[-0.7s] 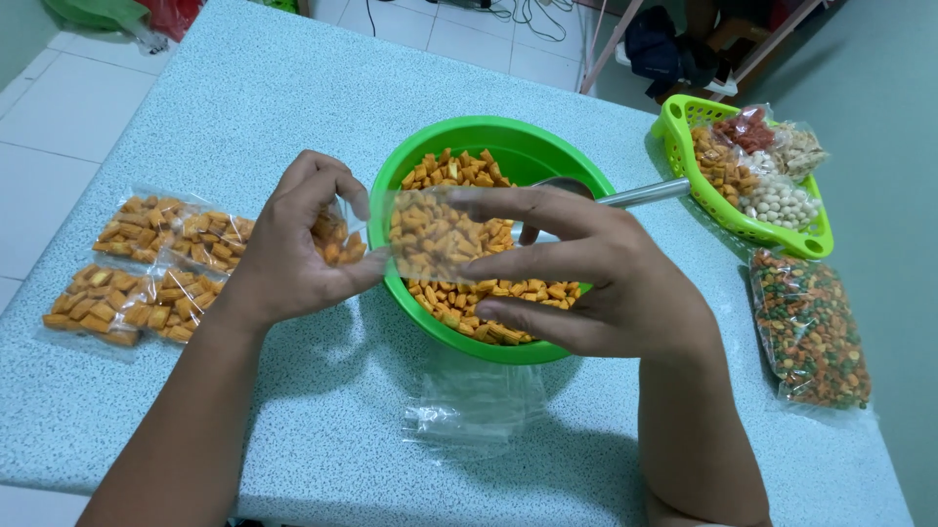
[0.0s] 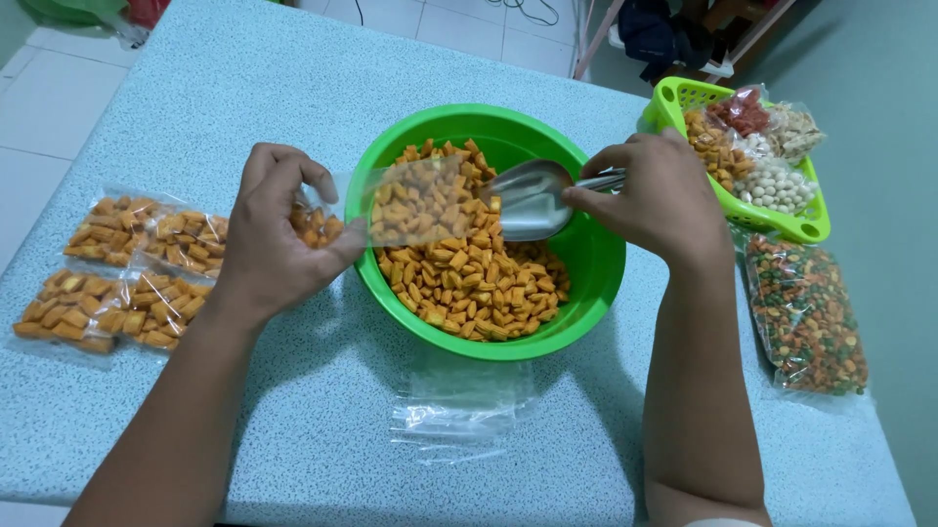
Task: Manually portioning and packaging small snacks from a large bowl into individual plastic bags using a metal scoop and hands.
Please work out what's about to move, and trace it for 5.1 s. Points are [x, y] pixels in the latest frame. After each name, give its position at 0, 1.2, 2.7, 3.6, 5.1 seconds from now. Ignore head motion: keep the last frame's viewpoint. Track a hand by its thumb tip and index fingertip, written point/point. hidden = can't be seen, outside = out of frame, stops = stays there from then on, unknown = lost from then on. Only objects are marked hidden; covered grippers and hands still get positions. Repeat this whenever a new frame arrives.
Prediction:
metal scoop: [542, 198] [572, 186] [570, 231] [532, 214] [532, 214]
small clear plastic snack bag: [388, 208] [390, 219] [370, 332] [401, 328] [402, 322]
left hand: [353, 227]/[328, 198] [359, 235]/[333, 206] [382, 351]/[354, 327] [439, 382]/[385, 319] [370, 350]/[376, 298]
right hand: [561, 195]/[583, 179] [630, 187]/[635, 173] [645, 236]/[671, 207] [447, 310]/[448, 291] [522, 262]/[519, 239]

